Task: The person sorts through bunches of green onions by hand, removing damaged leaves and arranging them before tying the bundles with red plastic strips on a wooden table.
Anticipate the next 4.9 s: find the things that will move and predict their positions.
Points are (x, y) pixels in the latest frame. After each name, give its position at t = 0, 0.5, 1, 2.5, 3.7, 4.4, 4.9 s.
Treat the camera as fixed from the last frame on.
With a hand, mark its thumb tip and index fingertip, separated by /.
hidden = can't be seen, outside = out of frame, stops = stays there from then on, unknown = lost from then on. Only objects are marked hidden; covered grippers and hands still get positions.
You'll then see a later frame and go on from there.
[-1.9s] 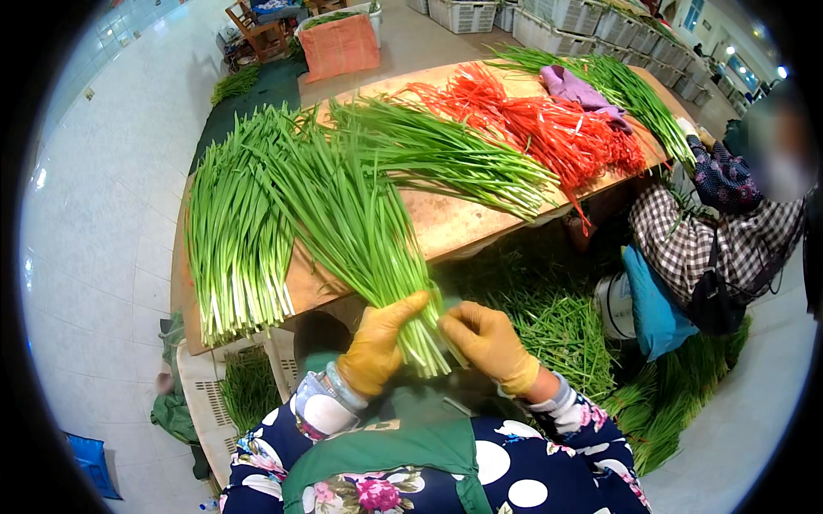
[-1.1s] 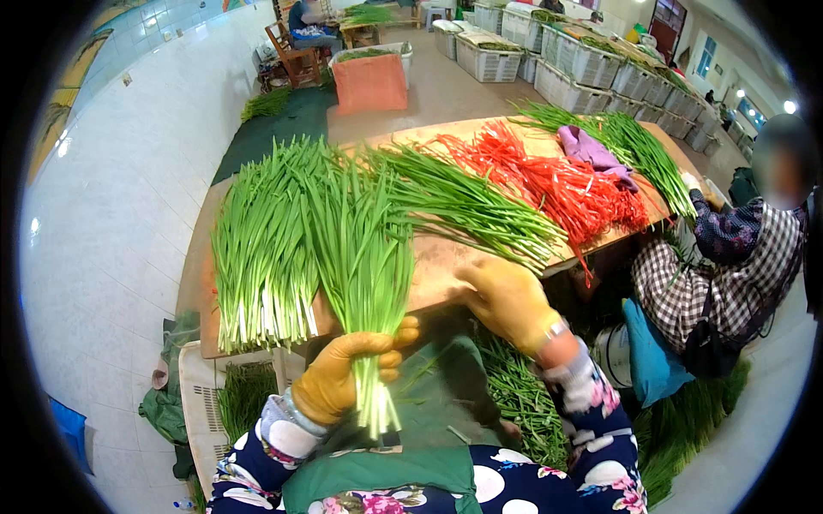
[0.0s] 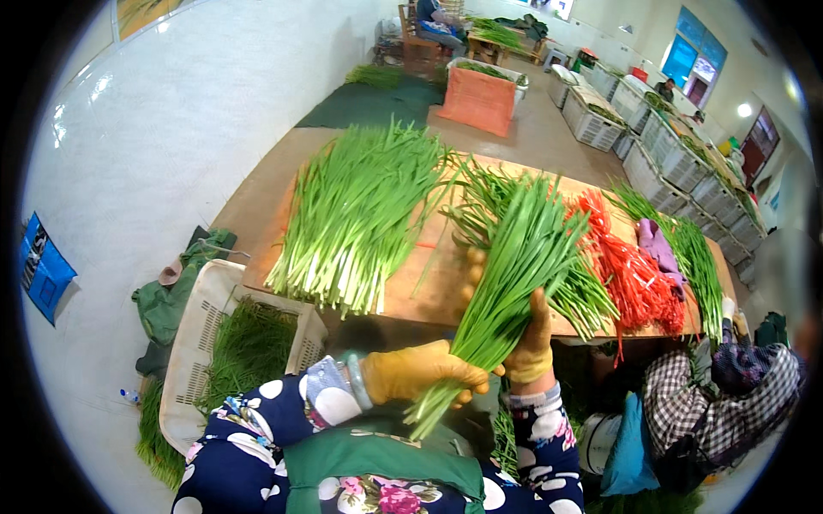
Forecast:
small bunch of green onions: (504, 296) (522, 254) (494, 297) (470, 264) (422, 135) (340, 209) hidden
left hand: (487, 381)/(499, 374) (485, 346)/(493, 349) (494, 359)/(504, 362) (485, 313)/(489, 316) (418, 94)/(457, 140) (338, 189)/(329, 196) (358, 231)/(336, 189)
right hand: (544, 287)/(491, 259) (582, 140)/(572, 133) (487, 397)/(473, 393) (726, 258)/(690, 231) (425, 190)/(399, 193) (305, 244)/(296, 251) (314, 343)/(300, 348)

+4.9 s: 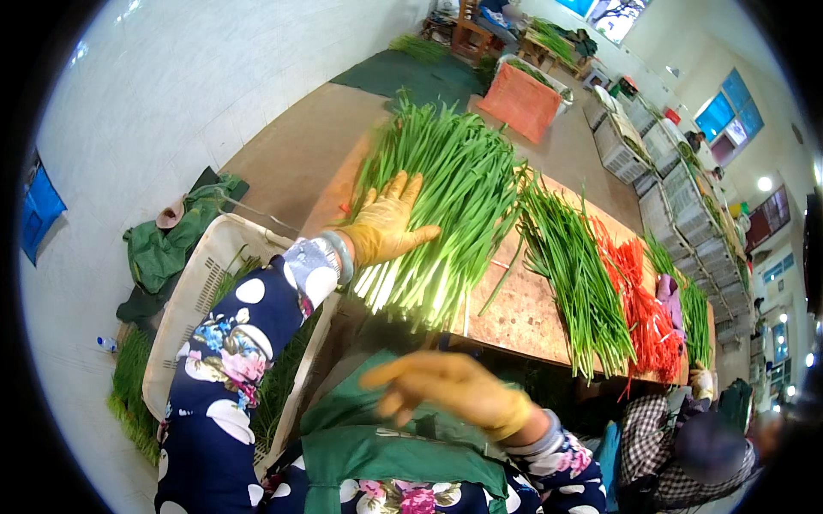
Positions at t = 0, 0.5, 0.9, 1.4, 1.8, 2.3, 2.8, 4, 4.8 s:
large bundle of green onions: (440, 212) (440, 212) (440, 212) (440, 212) (440, 212) (440, 212) (440, 212) (440, 212) (485, 212)
red plastic strip: (498, 263) (498, 263) (346, 206) (357, 202) (354, 218) (353, 209) (357, 217) (500, 267) (422, 223)
single green onion leaf: (503, 279) (521, 260) (534, 264) hidden hidden hidden hidden hidden hidden
left hand: (439, 233)/(417, 176) (407, 184)/(409, 177) (349, 201)/(356, 199) (358, 202)/(357, 192) (351, 204)/(347, 198) (352, 204)/(352, 200) (353, 210)/(353, 203) (354, 203)/(357, 188) (429, 220)/(422, 191)
right hand: (411, 373)/(382, 369) (503, 299)/(494, 289) (547, 290)/(552, 293) (509, 269)/(511, 267) (513, 266)/(513, 260) (506, 267)/(512, 265) (505, 270)/(510, 265) (508, 264)/(506, 267) (434, 232)/(433, 229)

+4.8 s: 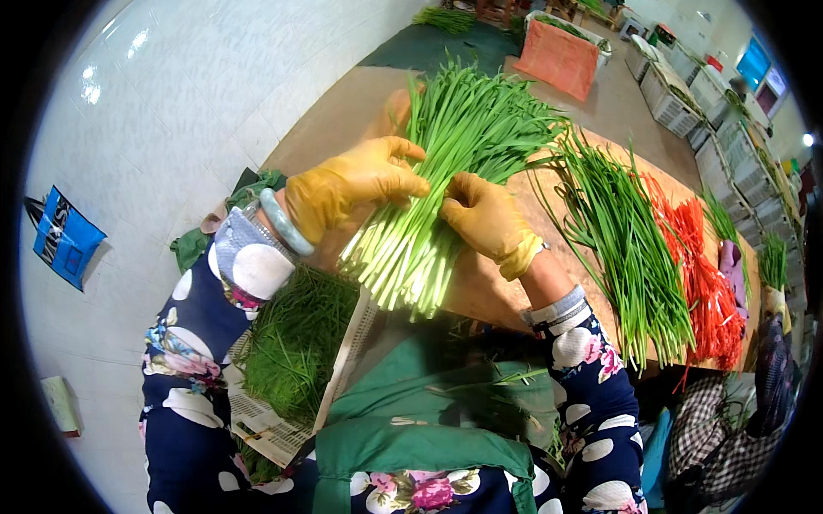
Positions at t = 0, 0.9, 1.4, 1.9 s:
large bundle of green onions: (450, 173) (480, 194) (471, 198) (470, 201)
red plastic strip: (437, 195) (437, 193) (430, 198) (455, 211)
left hand: (431, 191)/(428, 160) (430, 209)/(439, 185) (440, 204)/(446, 198) (456, 199)/(454, 202)
right hand: (446, 204)/(448, 200) (426, 185)/(432, 193) (440, 194)/(438, 190) (464, 220)/(466, 209)

